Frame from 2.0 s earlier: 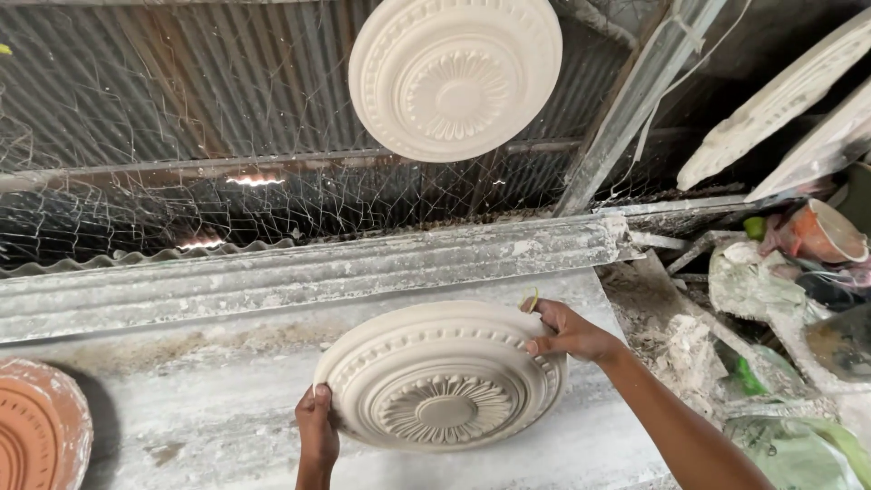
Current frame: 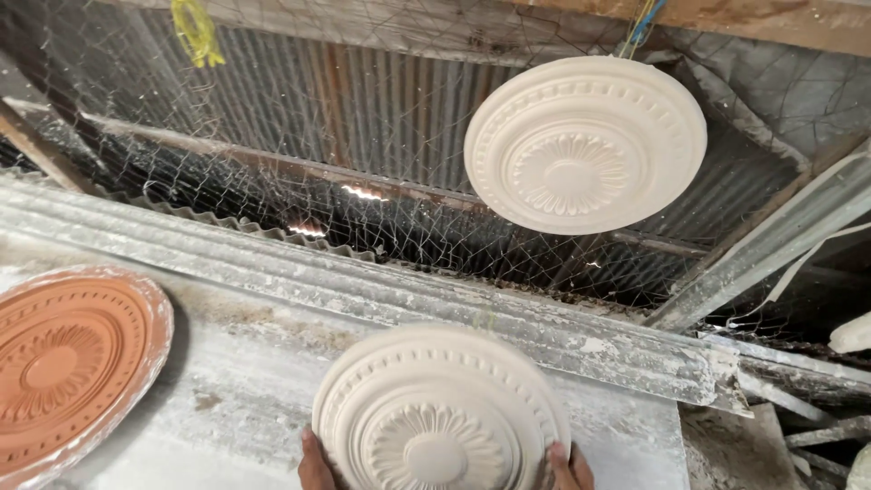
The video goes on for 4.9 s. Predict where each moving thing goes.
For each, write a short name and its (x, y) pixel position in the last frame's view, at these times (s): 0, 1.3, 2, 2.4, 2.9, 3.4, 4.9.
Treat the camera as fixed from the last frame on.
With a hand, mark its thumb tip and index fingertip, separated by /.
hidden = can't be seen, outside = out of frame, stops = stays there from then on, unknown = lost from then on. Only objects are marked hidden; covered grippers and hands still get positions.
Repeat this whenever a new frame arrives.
white plaster ceiling medallion: (438, 436) (362, 121) (387, 112) (370, 112) (350, 102) (335, 90) (310, 84)
coiled yellow cord: (196, 33) (196, 33) (196, 33) (196, 33) (196, 33) (173, 14) outside
left hand: (305, 429)/(327, 425) (272, 172)/(307, 170) (300, 174)/(332, 173) (278, 154)/(311, 162) (252, 133)/(281, 150) (191, 33)/outside outside

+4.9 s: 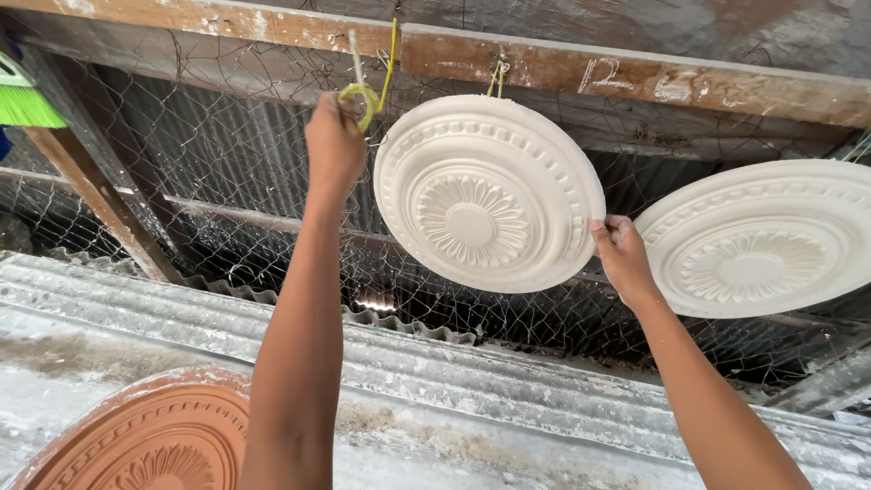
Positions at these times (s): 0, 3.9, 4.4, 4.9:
white plaster ceiling medallion: (485, 200) (438, 285) stops
left hand: (349, 110)/(352, 111) outside outside outside
right hand: (594, 219)/(594, 220) outside outside outside

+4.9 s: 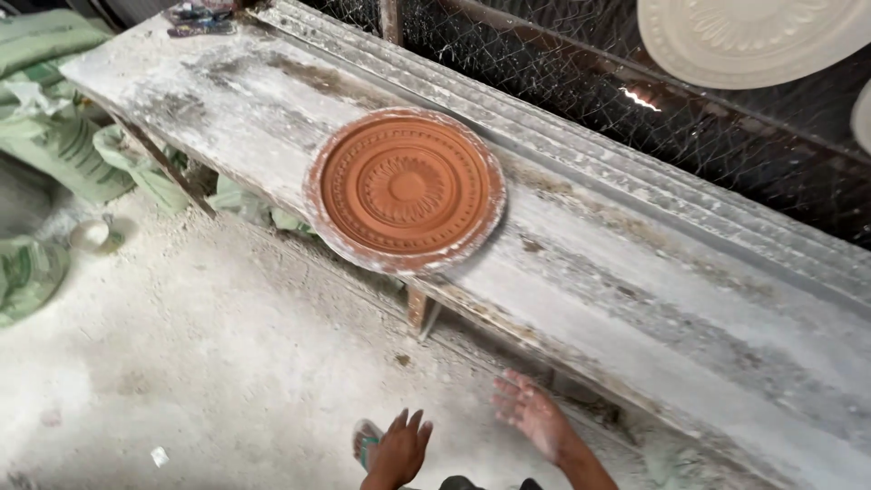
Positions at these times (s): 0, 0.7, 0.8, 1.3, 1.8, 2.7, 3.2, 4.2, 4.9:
round orange medallion mold: (406, 188) (406, 188) (406, 188) (400, 197) (387, 207) (271, 149) (292, 143) (305, 145) (305, 145)
flat maroon scraper sheet: hidden (184, 36) (184, 36) (184, 36) (184, 36) (184, 36) (184, 36) (203, 55) (198, 47)
putty knife with purple and yellow handle: (200, 30) (200, 30) (200, 30) (200, 30) (200, 30) (200, 30) (200, 30) (200, 30) (203, 54)
left hand: (427, 425)/(419, 412) (325, 266)/(314, 247) (334, 253)/(323, 232) (313, 207)/(294, 190) (310, 161)/(308, 176) (170, 137)/(182, 151) (209, 128)/(217, 138) (195, 73)/(195, 78) (193, 53)/(197, 58)
right hand: (528, 383)/(506, 375) (442, 289)/(442, 288) (443, 280)/(443, 279) (463, 259)/(463, 262) (446, 270)/(448, 269) (349, 172)/(350, 173) (354, 184)/(358, 181) (204, 71)/(204, 71) (206, 79)/(201, 72)

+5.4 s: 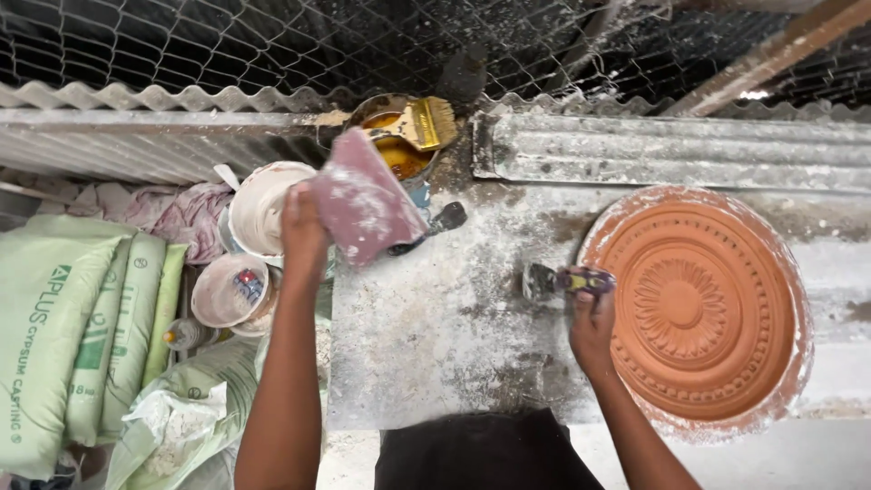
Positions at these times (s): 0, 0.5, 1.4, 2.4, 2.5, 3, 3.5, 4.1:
flat maroon scraper sheet: (365, 199) (478, 232) (463, 388) (288, 412) (303, 386) (391, 337) (390, 350) (390, 310)
putty knife with purple and yellow handle: (568, 282) (617, 358) (600, 381) (508, 401) (510, 402) (534, 394) (534, 396) (555, 369)
left hand: (298, 184)/(323, 187) (518, 218)/(529, 197) (448, 371)/(444, 352) (301, 368)/(296, 367) (312, 344)/(308, 350) (377, 308)/(381, 310) (390, 302)/(385, 317) (367, 295)/(358, 303)
right hand: (580, 289)/(580, 270) (630, 364)/(624, 342) (617, 384)/(602, 356) (522, 404)/(517, 361) (525, 406)/(519, 361) (548, 396)/(543, 356) (550, 400)/(549, 361) (568, 367)/(562, 336)

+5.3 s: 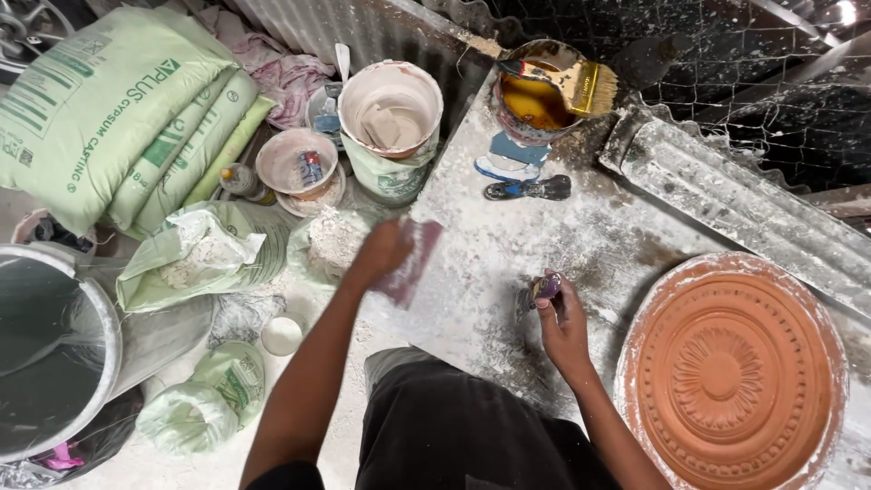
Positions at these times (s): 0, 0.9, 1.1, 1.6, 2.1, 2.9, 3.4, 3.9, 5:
flat maroon scraper sheet: (410, 263) (404, 183) (426, 161) (483, 188) (508, 160) stops
putty knife with purple and yellow handle: (540, 290) (527, 275) (550, 289) (560, 291) (537, 272) (532, 176) (526, 202) stops
wide paintbrush with gold ferrule: (570, 83) (570, 83) (570, 83) (570, 83) (570, 83) (570, 83) (568, 81) (561, 87) (555, 42)
left hand: (412, 237)/(407, 236) (410, 182)/(407, 168) (415, 137)/(401, 131) (454, 170)/(451, 175) (469, 171)/(448, 164) (526, 191)/(524, 164) (569, 69)/(565, 83) (566, 91)/(562, 80) (565, 47)/(563, 24)
right hand: (540, 299)/(549, 273) (521, 283)/(531, 261) (540, 296)/(550, 274) (550, 296)/(564, 275) (531, 292)/(530, 265) (553, 298)/(568, 283) (602, 290)/(603, 280) (529, 287)/(556, 271) (692, 419)/(703, 424)

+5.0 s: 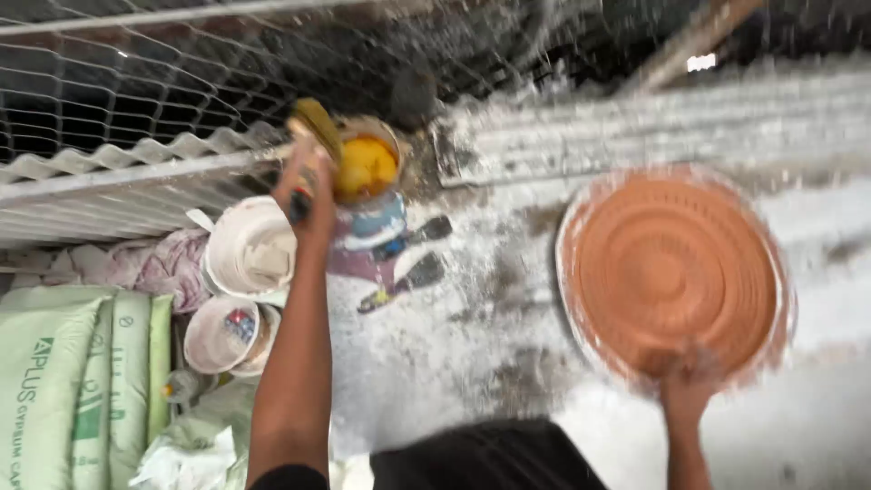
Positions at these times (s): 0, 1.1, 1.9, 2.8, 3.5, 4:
round orange medallion mold: (672, 276) (665, 300) (638, 294) (638, 298) (641, 293) (648, 306)
wide paintbrush with gold ferrule: (310, 154) outside outside outside outside (770, 354)
left hand: (320, 156)/(303, 137) outside outside outside outside (778, 360)/(757, 346)
right hand: (674, 347)/(685, 341) (760, 406)/(737, 383) (774, 358)/(758, 350) (784, 358)/(765, 349) (768, 390)/(765, 368) (815, 356)/(785, 353)

